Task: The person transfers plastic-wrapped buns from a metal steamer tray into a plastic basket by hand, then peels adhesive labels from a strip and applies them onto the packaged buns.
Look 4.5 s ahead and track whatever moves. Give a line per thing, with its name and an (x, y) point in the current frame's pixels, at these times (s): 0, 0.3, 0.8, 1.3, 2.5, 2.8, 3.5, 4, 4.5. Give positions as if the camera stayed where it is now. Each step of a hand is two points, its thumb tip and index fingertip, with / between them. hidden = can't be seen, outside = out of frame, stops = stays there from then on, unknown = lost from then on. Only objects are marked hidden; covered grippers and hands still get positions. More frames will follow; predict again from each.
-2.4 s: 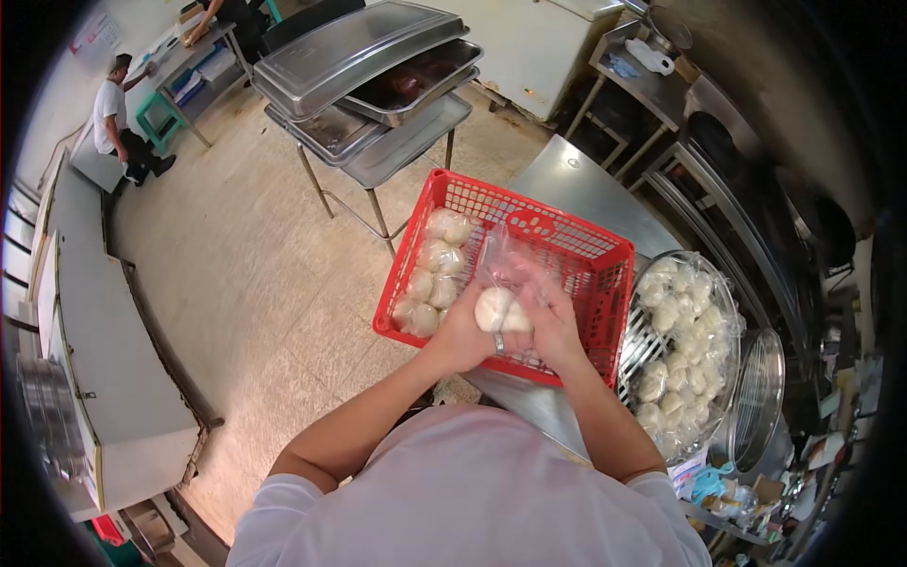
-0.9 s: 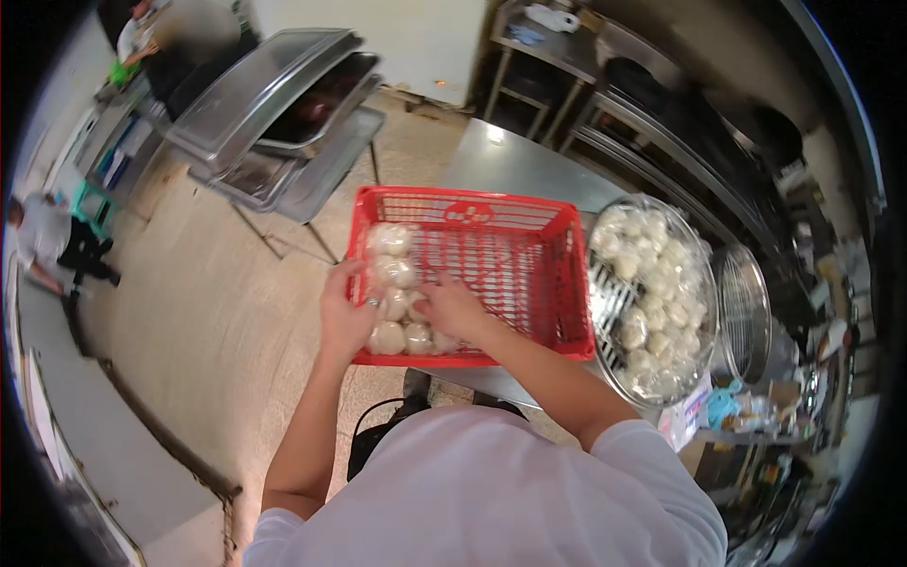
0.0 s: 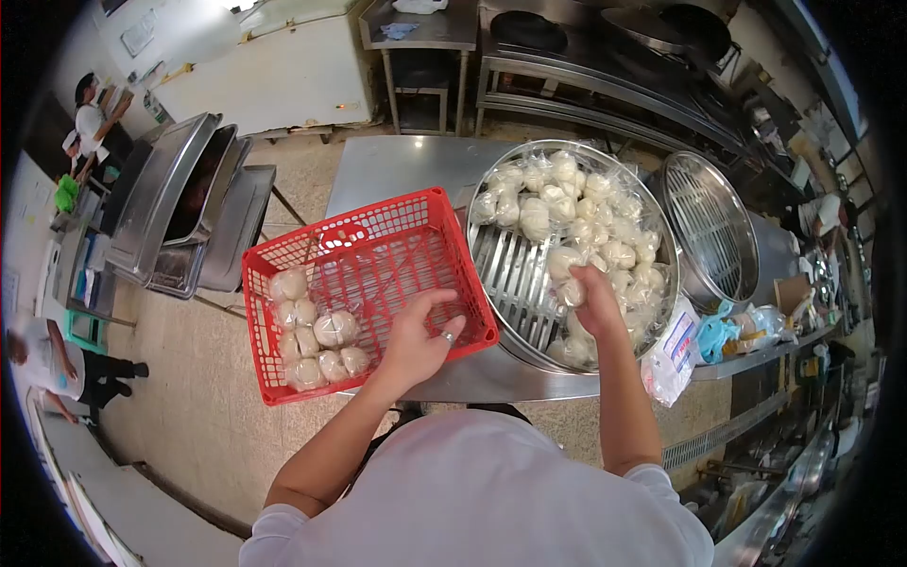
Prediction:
plastic-wrapped white buns: (567, 275) (465, 285) (365, 340) (328, 300) stops
plastic-wrapped white buns: hidden hidden hidden hidden hidden (517, 215) (379, 332) (322, 278) (316, 279)
left hand: (458, 323)/(452, 298) (448, 296)/(462, 278) (342, 323)/(360, 305) (300, 324)/(308, 314) (266, 332)/(252, 319) (313, 313)/(293, 291) (403, 351)/(388, 305) (274, 325)/(259, 302) (272, 331)/(239, 307)
right hand: (573, 269)/(566, 261) (469, 300)/(464, 270) (379, 294)/(372, 285) (328, 311)/(333, 281) (351, 255)/(361, 231) (507, 204)/(506, 195) (361, 324)/(344, 300) (309, 276)/(323, 258) (302, 267)/(328, 261)

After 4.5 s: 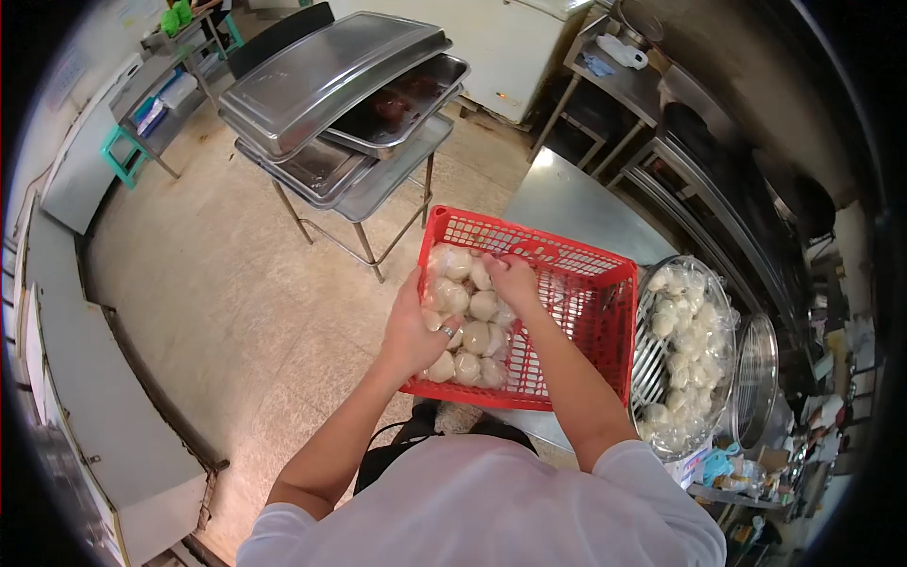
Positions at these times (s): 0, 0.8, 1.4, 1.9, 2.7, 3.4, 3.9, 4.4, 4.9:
plastic-wrapped white buns: hidden hidden (691, 415) (647, 411) (528, 376) stops
plastic-wrapped white buns: hidden hidden hidden hidden hidden hidden (705, 451) (732, 488) (691, 526)
left hand: (455, 317)/(419, 269) (513, 339)/(517, 294) (643, 397)/(657, 361) (679, 445)/(687, 415) (513, 341)/(499, 311) (562, 371)/(563, 358) (654, 441)/(669, 415) (679, 489)/(701, 467) (658, 537)/(677, 510)
right hand: (486, 257)/(501, 262) (567, 303)/(580, 289) (720, 422)/(717, 419) (725, 423)/(737, 384) (531, 380)/(538, 365) (612, 384)/(621, 366) (689, 447)/(689, 445) (721, 471)/(724, 461) (686, 499)/(684, 485)

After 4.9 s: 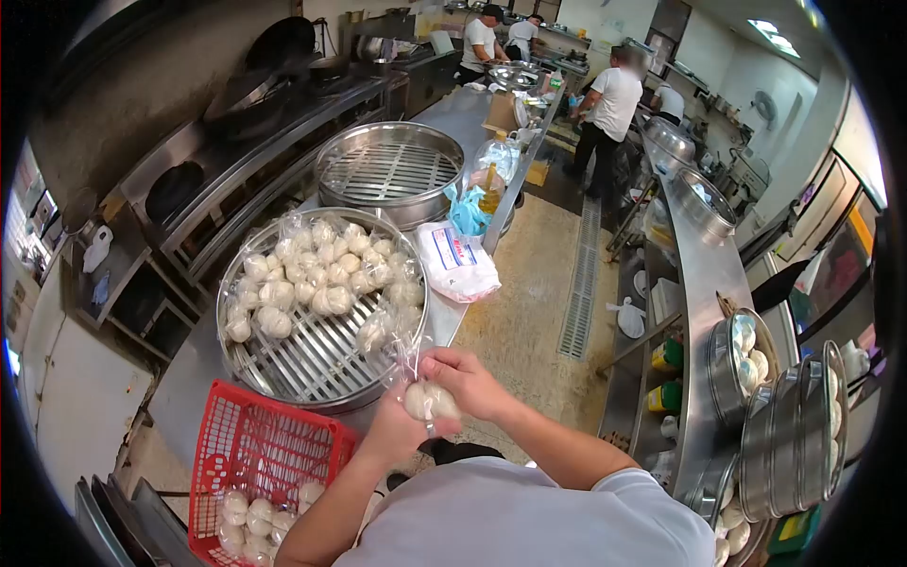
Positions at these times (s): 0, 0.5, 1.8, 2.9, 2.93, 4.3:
plastic-wrapped white buns: (429, 401) (314, 477) (283, 501) stops
plastic-wrapped white buns: (374, 333) (374, 333) (374, 333) (325, 349) (314, 358) (336, 458)
left hand: (457, 421)/(438, 372) (309, 462)/(318, 442) (284, 532)/(275, 530) (209, 488)/(193, 484) (219, 487)/(195, 479) (325, 442)/(350, 431)
right hand: (418, 369)/(406, 363) (330, 503)/(277, 458) (273, 500)/(274, 490) (330, 333)/(326, 332) (319, 342)/(315, 341) (344, 485)/(306, 435)

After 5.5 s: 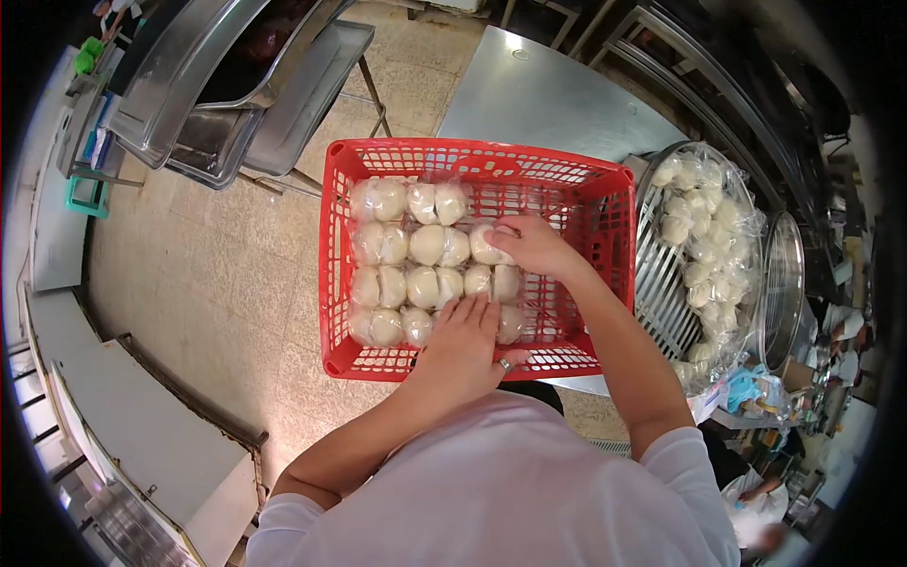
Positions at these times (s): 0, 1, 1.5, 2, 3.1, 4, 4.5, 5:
plastic-wrapped white buns: hidden (732, 329) (715, 302) (706, 404) (500, 206) (491, 201) stops
plastic-wrapped white buns: hidden hidden hidden hidden hidden (703, 234) (704, 367) (608, 349)
left hand: (518, 350)/(494, 302) (548, 355)/(555, 340) (643, 368)/(646, 358) (676, 405)/(698, 339) (458, 309)/(433, 268) (569, 328)/(561, 296) (682, 368)/(702, 302) (611, 348)/(598, 286)
right hand: (488, 238)/(498, 230) (657, 290)/(664, 269) (714, 313)/(718, 316) (721, 364)/(717, 355) (490, 186)/(493, 192) (699, 251)/(702, 249) (701, 327)/(704, 323) (622, 289)/(600, 274)

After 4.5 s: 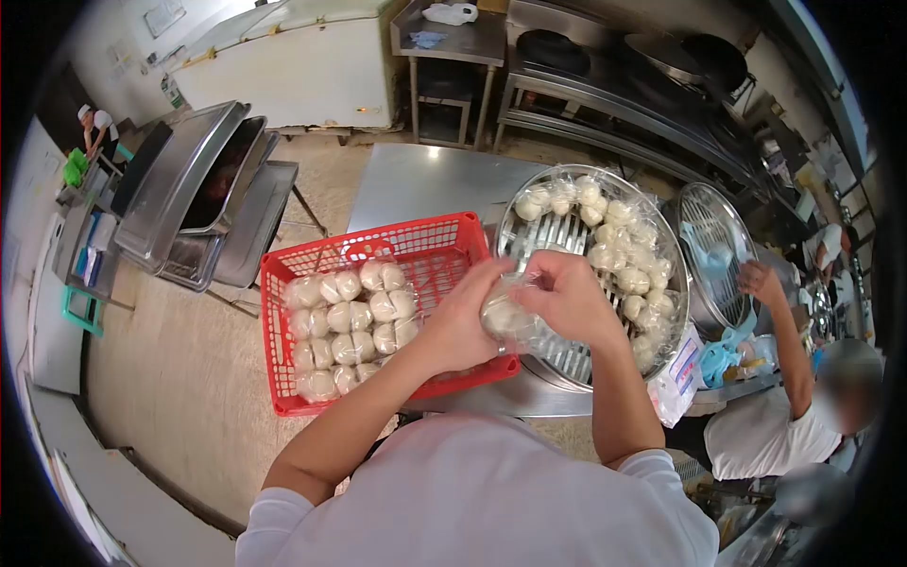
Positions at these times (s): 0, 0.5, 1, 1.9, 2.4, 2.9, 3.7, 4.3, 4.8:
plastic-wrapped white buns: (507, 313) (418, 322) (388, 311) (444, 362) (437, 365) (435, 365) (443, 365) stops
plastic-wrapped white buns: hidden (555, 268) (555, 268) (555, 268) (555, 268) (555, 268) (509, 301) (418, 324) (459, 300)
left hand: (523, 334)/(510, 272) (452, 338)/(434, 298) (424, 335)/(389, 292) (409, 399)/(402, 378) (419, 406)/(411, 392) (419, 405)/(403, 365) (463, 349)/(437, 288) (407, 290)/(433, 285) (430, 289)/(450, 302)
right hand: (517, 292)/(526, 289) (419, 283)/(409, 281) (414, 263)/(395, 265) (436, 346)/(459, 347) (441, 355)/(458, 353) (442, 354)/(455, 352) (533, 260)/(522, 267) (423, 356)/(413, 292) (452, 317)/(469, 290)

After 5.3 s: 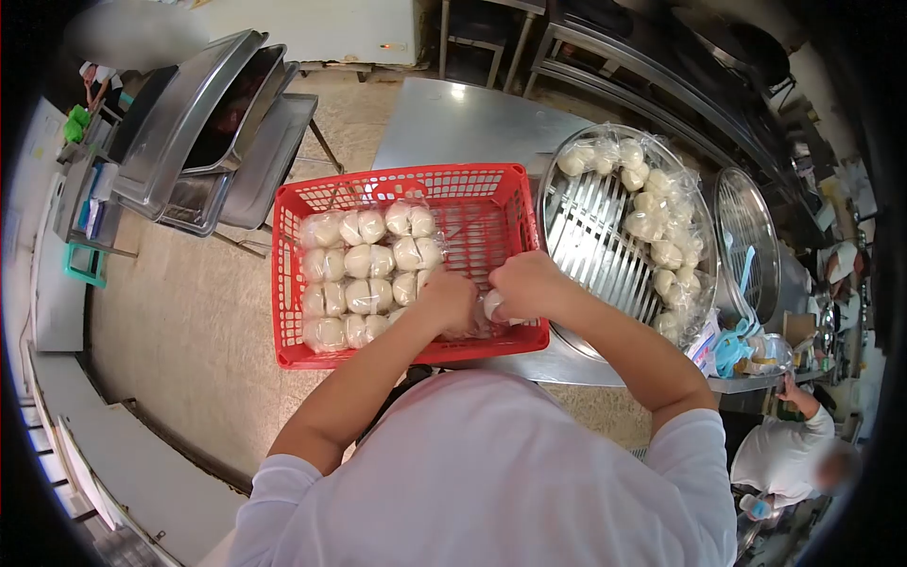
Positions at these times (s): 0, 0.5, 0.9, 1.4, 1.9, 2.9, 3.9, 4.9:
plastic-wrapped white buns: (500, 305) (494, 325) (497, 324) (508, 322) (502, 332) stops
plastic-wrapped white buns: (644, 347) (644, 347) (644, 347) (644, 347) (656, 330) (467, 307) (448, 293) hidden
left hand: (472, 331)/(459, 311) (459, 328)/(457, 313) (460, 322)/(467, 309) (507, 326)/(511, 314) (532, 304)/(533, 280) (465, 301)/(461, 293) (417, 296)/(412, 282) (542, 303)/(535, 247)
right hand: (506, 317)/(514, 294) (515, 326)/(504, 314) (508, 307)/(509, 301) (694, 320)/(711, 315) (674, 333)/(674, 335) (453, 337)/(457, 275) (453, 302)/(458, 279) (665, 256)/(666, 254)

